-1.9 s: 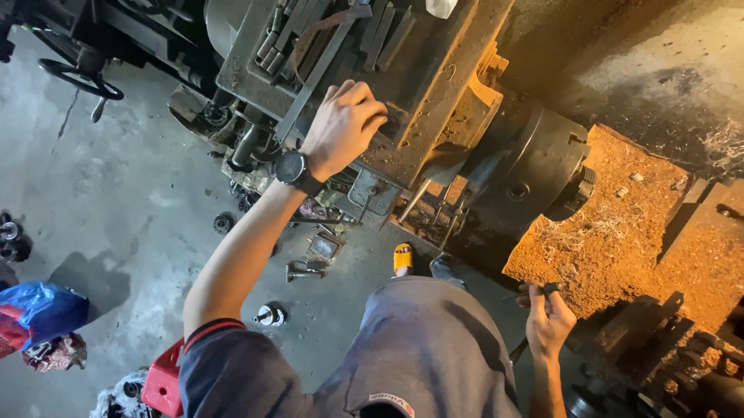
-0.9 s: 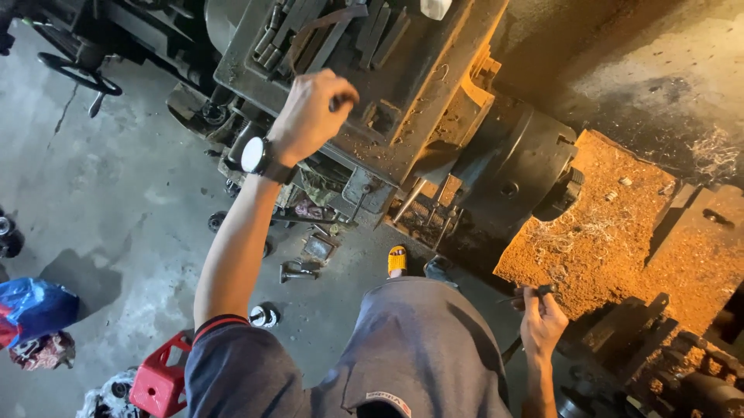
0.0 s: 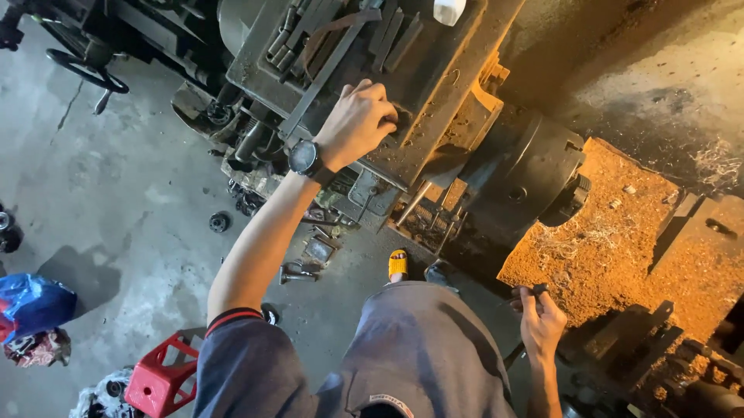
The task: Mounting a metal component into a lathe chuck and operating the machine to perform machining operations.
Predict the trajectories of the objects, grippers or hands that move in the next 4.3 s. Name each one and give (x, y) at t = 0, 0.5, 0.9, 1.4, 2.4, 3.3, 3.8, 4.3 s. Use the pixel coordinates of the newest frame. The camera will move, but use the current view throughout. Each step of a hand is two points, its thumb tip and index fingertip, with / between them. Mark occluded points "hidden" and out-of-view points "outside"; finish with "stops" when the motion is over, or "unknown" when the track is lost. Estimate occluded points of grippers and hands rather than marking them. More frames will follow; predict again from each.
small thin metal pin: hidden hidden (377, 103) (428, 107) (381, 111) hidden hidden hidden
left hand: (394, 126)/(394, 120) (393, 126)/(394, 126) (387, 115)/(391, 102) (440, 111)/(452, 109) (388, 116)/(385, 118) (391, 114)/(391, 111) (391, 113)/(390, 117) (377, 118)/(378, 121)

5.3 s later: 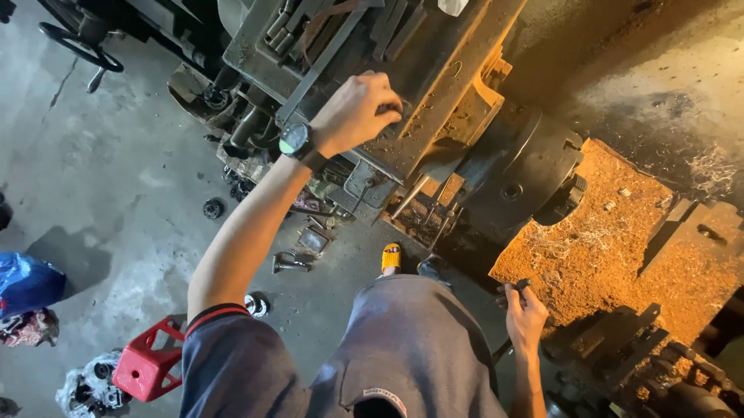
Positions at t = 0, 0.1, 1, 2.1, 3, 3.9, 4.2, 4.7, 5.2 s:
dark metal tool bar: (521, 286) (521, 283) (524, 288) (498, 317) (525, 320) (553, 301) (648, 270) (556, 272) (561, 311)
small thin metal pin: hidden hidden hidden (478, 303) (498, 302) (533, 280) (611, 230) (538, 256) (546, 298)
left hand: (399, 116)/(395, 112) (404, 120)/(401, 113) (391, 114)/(390, 114) (477, 301)/(478, 300) (499, 305)/(500, 305) (524, 279)/(524, 280) (564, 196)/(558, 204) (524, 256)/(524, 259) (563, 219)/(556, 209)
right hand: (512, 287)/(502, 289) (512, 285)/(505, 297) (513, 289)/(504, 292) (483, 310)/(480, 307) (499, 305)/(501, 303) (535, 284)/(530, 284) (639, 253)/(632, 244) (530, 262)/(532, 260) (544, 299)/(540, 297)

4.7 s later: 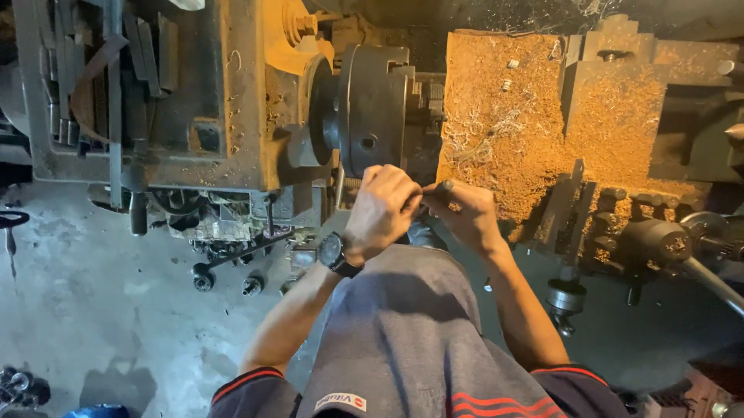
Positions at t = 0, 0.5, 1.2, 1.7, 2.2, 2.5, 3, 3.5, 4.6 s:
dark metal tool bar: (449, 195) (476, 227) (483, 277) (464, 235) (445, 221) (450, 203) (503, 127) (471, 93) (473, 77)
small thin metal pin: (427, 189) (457, 222) hidden hidden (431, 215) (438, 195) (461, 121) (445, 100) hidden
left hand: (417, 195)/(416, 198) (417, 146)/(411, 138) (344, 130)/(343, 131) (373, 201)/(376, 195) (426, 220)/(429, 218) (433, 199)/(430, 200) (421, 107)/(418, 124) (419, 108)/(417, 126) (413, 105)/(421, 121)
right hand: (422, 198)/(421, 197) (456, 224)/(452, 224) (471, 278)/(468, 278) (448, 232)/(449, 235) (434, 224)/(433, 223) (443, 198)/(438, 197) (487, 121)/(482, 115) (457, 99)/(454, 110) (462, 92)/(448, 105)

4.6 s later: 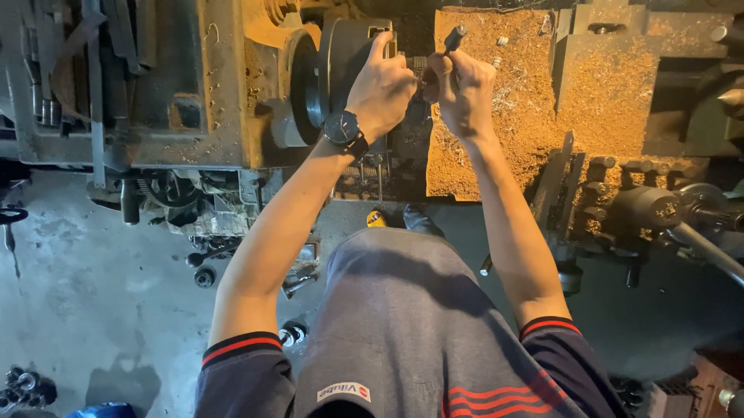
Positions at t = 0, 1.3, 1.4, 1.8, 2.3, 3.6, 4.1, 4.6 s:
dark metal tool bar: (451, 44) (451, 42) (452, 42) (357, 104) hidden hidden hidden hidden
steel tool post lever: (707, 248) (707, 248) (707, 248) (707, 248) (707, 248) (707, 248) (707, 248) outside
left hand: (395, 81)/(404, 97) (402, 70)/(413, 78) (404, 67)/(414, 76) (392, 162)/(394, 151) (312, 328)/(313, 330) (398, 263)/(394, 261) (401, 355)/(402, 357) (391, 288)/(392, 291)
right hand: (440, 60)/(428, 76) (439, 58)/(435, 73) (439, 59)/(442, 78) (323, 82)/(306, 72) (165, 88)/(155, 79) outside outside outside

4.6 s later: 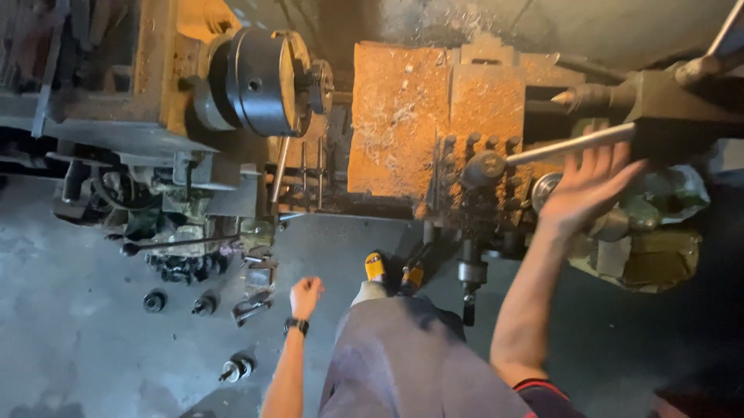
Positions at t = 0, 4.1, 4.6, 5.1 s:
steel tool post lever: (566, 146) (383, 178) stops
cross-slide crank with dial: (470, 295) hidden hidden (367, 287)
black carriage handwheel: (509, 246) hidden hidden (459, 295)

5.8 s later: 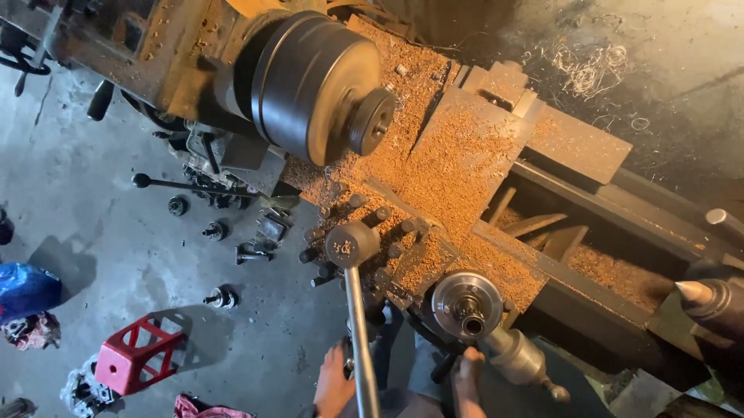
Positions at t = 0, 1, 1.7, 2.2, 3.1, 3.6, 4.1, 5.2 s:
cross-slide crank with dial: (349, 356) (333, 335) (331, 339) (339, 332) (339, 332) (339, 332) (339, 332) (354, 336)
black carriage handwheel: (439, 346) (441, 343) (438, 333) (438, 338) (441, 329) (436, 324) (444, 327) (426, 332)
left hand: (361, 367)/(344, 337) (334, 349)/(335, 347) (349, 340)/(343, 336) (408, 361)/(390, 336) (393, 303)/(395, 300) (428, 322)/(399, 309) (409, 297)/(411, 299) (352, 347)/(337, 322)
right hand: (458, 361)/(452, 361) (481, 370)/(471, 368) (466, 363)/(456, 355) (456, 348)/(462, 339) (454, 350)/(460, 338) (446, 344)/(447, 342) (460, 354)/(459, 333) (433, 330)/(432, 337)

